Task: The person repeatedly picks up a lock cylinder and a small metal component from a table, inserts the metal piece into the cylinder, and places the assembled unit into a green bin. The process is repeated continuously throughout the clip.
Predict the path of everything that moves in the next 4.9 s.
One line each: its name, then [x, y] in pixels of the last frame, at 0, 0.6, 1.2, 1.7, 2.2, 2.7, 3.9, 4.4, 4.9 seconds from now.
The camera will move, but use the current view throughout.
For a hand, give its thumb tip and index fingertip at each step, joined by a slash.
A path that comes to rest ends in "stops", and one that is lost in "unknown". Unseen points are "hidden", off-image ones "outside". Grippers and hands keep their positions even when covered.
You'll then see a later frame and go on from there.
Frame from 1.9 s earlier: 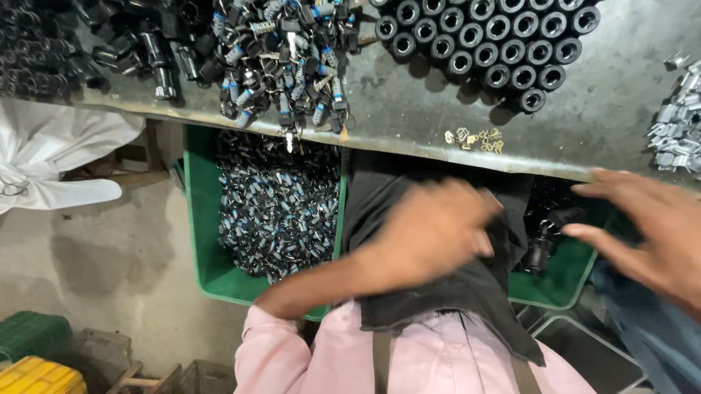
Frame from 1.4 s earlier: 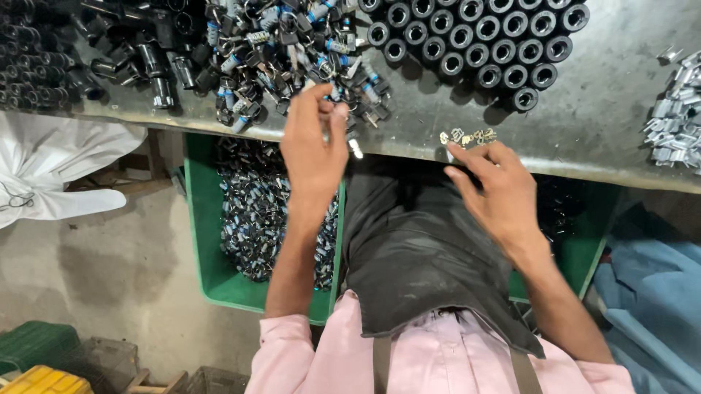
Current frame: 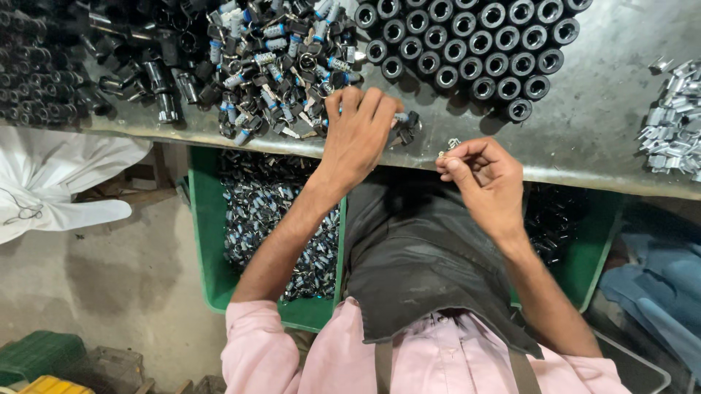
lock cylinder with keys: [383, 123] [428, 165] [457, 170] [468, 158] [448, 164] [455, 181] hidden hidden hidden
lock cylinder with keys: hidden [379, 123] [379, 123] [379, 123] [379, 123] [379, 123] [381, 116] [386, 127] [420, 151]
black lock housing: [392, 68] [392, 68] [392, 68] [417, 121] [430, 165] [440, 178] hidden hidden hidden
left hand: [392, 119]/[397, 106] [419, 171]/[425, 162] [455, 175]/[445, 171] [433, 126]/[420, 111] [435, 172]/[452, 134] [441, 174]/[453, 152] [382, 123]/[381, 109] [381, 138]/[387, 124] [407, 153]/[421, 148]
right hand: [451, 158]/[454, 152] [438, 166]/[453, 164] [461, 172]/[449, 161] [470, 165]/[456, 155] [459, 177]/[459, 163] [453, 188]/[461, 175] [458, 179]/[461, 153] [425, 177]/[435, 145] [449, 159]/[446, 143]

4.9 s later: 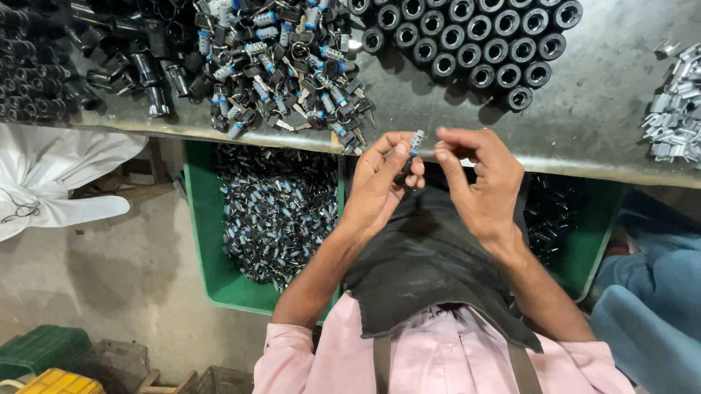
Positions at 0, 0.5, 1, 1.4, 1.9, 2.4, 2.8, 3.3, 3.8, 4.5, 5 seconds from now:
lock cylinder with keys: [415, 143] [438, 149] [501, 149] [467, 148] [458, 174] hidden hidden hidden hidden hidden hidden
lock cylinder with keys: hidden hidden hidden hidden hidden hidden hidden hidden [354, 115] [436, 163] [509, 155]
black lock housing: [444, 66] [444, 66] [444, 66] [443, 147] [444, 177] hidden hidden hidden hidden hidden hidden
small brass wafer: hidden hidden hidden hidden hidden hidden hidden [482, 155] [442, 159] [448, 159] hidden
left hand: [402, 146]/[416, 141] [425, 158]/[436, 150] [452, 75]/[449, 62] [438, 160]/[456, 122] [443, 169]/[452, 147] [487, 238]/[495, 200] [350, 95]/[332, 96] [341, 117]/[335, 100] [358, 124]/[349, 117] [419, 168]/[430, 158] [444, 63]/[432, 51]
right hand: [444, 151]/[442, 135] [445, 154]/[460, 139] [503, 143]/[492, 141] [471, 158]/[473, 140] [453, 179]/[461, 164] [549, 218]/[546, 192] [492, 183]/[495, 158] [504, 152]/[512, 149] [449, 163]/[453, 156] [444, 169]/[460, 157] [512, 153]/[493, 148]

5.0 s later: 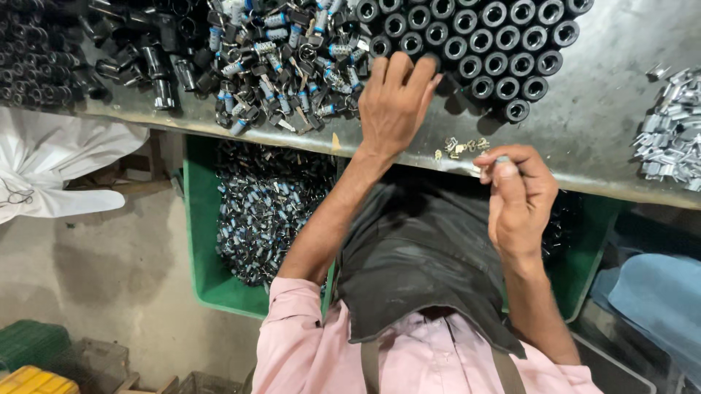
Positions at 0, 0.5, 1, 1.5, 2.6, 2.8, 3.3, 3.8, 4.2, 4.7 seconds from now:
lock cylinder with keys: [503, 162] [442, 157] [472, 179] hidden hidden hidden hidden hidden hidden hidden
lock cylinder with keys: hidden hidden hidden [363, 75] [454, 154] [456, 155] [472, 160] [536, 150] [468, 155] hidden
black lock housing: [430, 62] [433, 152] [461, 175] hidden hidden hidden hidden hidden hidden hidden
black lock housing: [482, 88] [482, 88] [482, 88] [482, 88] [482, 88] [482, 88] [482, 88] [483, 89] [453, 153] hidden
left hand: [444, 71]/[433, 59] [432, 159]/[448, 134] [450, 195]/[458, 171] [371, 84]/[351, 77] [440, 156]/[455, 149] [443, 157]/[459, 150] [459, 168]/[469, 154] [487, 101]/[487, 85] [454, 169]/[477, 130] [453, 171]/[469, 152]
right hand: [506, 160]/[488, 156] [451, 169]/[453, 154] [469, 199]/[481, 182] [477, 184]/[482, 162] [484, 154]/[485, 143] [478, 154]/[486, 146] [482, 167]/[495, 159] [537, 151]/[525, 148] [477, 161]/[477, 143] [467, 185]/[472, 172]

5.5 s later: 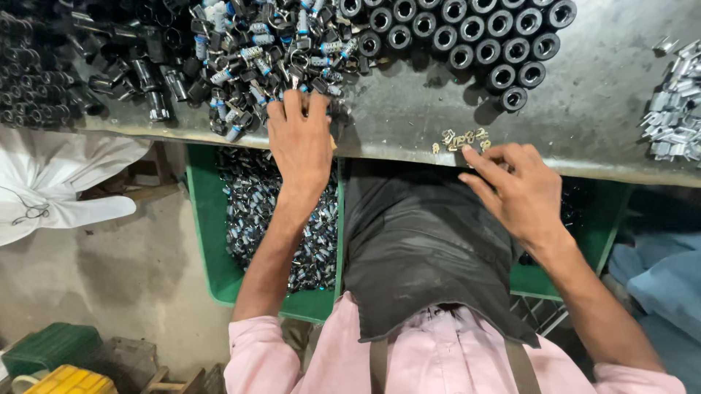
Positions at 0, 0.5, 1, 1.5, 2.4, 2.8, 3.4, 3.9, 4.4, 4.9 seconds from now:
lock cylinder with keys: hidden [347, 129] [428, 160] [438, 161] [500, 152] [446, 151] [445, 179] hidden hidden hidden
lock cylinder with keys: hidden hidden hidden hidden hidden hidden hidden hidden [374, 117] [442, 149]
black lock housing: [369, 44] [369, 44] [369, 44] [369, 44] [369, 44] [414, 132] hidden hidden hidden hidden
small brass wafer: hidden [470, 153] [437, 159] hidden hidden hidden hidden hidden hidden hidden
small brass wafer: hidden hidden hidden hidden hidden hidden hidden hidden [486, 148] [449, 151]
left hand: [321, 121]/[321, 100] [343, 129]/[361, 110] [424, 168]/[421, 156] [429, 172]/[426, 158] [412, 69]/[379, 52] [416, 142]/[415, 111] [434, 176]/[439, 157] [343, 59]/[336, 48] [382, 122]/[380, 113] [427, 152]/[440, 145]
right hand: [465, 180]/[464, 154] [481, 158]/[476, 149] [439, 164]/[454, 160] [447, 168]/[459, 163] [508, 162]/[485, 149] [451, 162]/[445, 136] [444, 189]/[454, 177] [473, 181]/[478, 150] [491, 151]/[501, 145] [453, 154]/[467, 150]

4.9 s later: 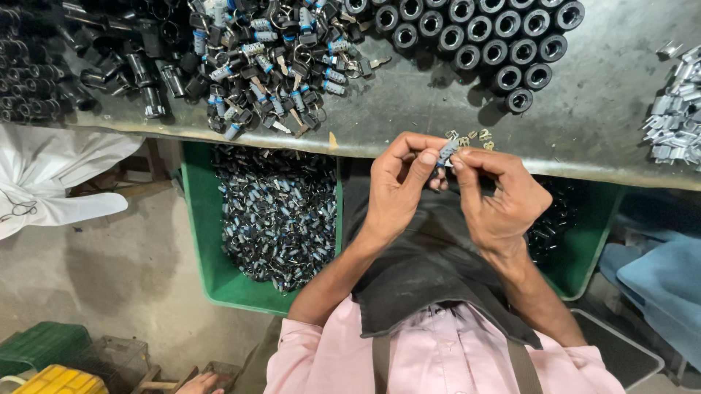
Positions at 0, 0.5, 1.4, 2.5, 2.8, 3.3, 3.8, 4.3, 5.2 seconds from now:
lock cylinder with keys: [447, 152] [496, 167] [464, 179] hidden hidden hidden hidden hidden hidden
lock cylinder with keys: hidden hidden hidden [331, 66] [416, 117] [466, 151] [516, 137] [474, 169] hidden
black lock housing: [405, 35] [405, 35] [448, 175] hidden hidden hidden hidden hidden hidden
black lock housing: [468, 57] [468, 57] [468, 57] [468, 57] [468, 57] [468, 57] [479, 89] hidden hidden
small brass wafer: hidden hidden hidden [465, 154] [485, 147] hidden hidden hidden hidden
left hand: [432, 154]/[445, 147] [442, 122]/[434, 116] [436, 164]/[446, 150] [337, 71]/[323, 62] [406, 124]/[412, 111] [456, 161]/[460, 152] [475, 100]/[469, 82] [456, 162]/[471, 143] [375, 106]/[368, 89]
right hand: [458, 158]/[472, 153] [510, 166]/[491, 154] [449, 188]/[453, 174] [472, 171]/[474, 154] [490, 149]/[495, 141] [471, 157]/[484, 135] [528, 153]/[514, 128] [468, 169]/[484, 158] [471, 185]/[476, 147]

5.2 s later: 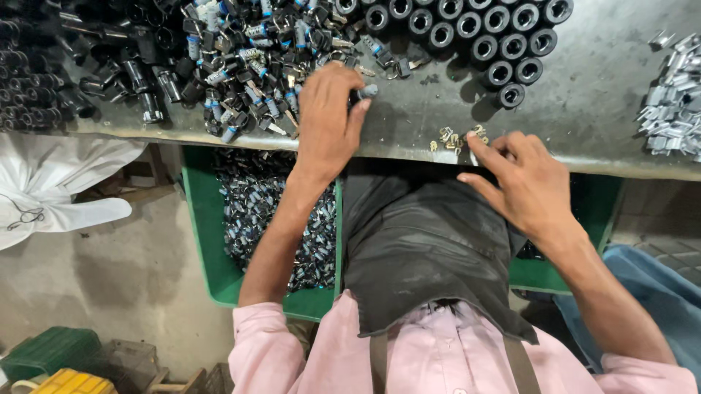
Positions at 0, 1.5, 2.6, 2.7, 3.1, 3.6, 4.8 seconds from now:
lock cylinder with keys: [367, 92] [524, 134] [481, 173] [481, 181] [469, 171] hidden hidden
lock cylinder with keys: [373, 46] [373, 46] [373, 46] [373, 46] [373, 46] [377, 50] [437, 142]
black lock housing: [440, 35] [440, 35] [468, 172] [466, 172] [459, 174] hidden hidden
left hand: [368, 107]/[360, 90] [457, 76]/[444, 58] [459, 169]/[469, 151] [458, 178]/[472, 161] [453, 179]/[468, 145] [392, 61]/[381, 64] [418, 153]/[431, 147]
right hand: [466, 182]/[469, 144] [520, 148]/[506, 138] [471, 181]/[484, 164] [471, 189]/[481, 176] [462, 181]/[466, 159] [594, 213]/[587, 222] [480, 149]/[482, 140]

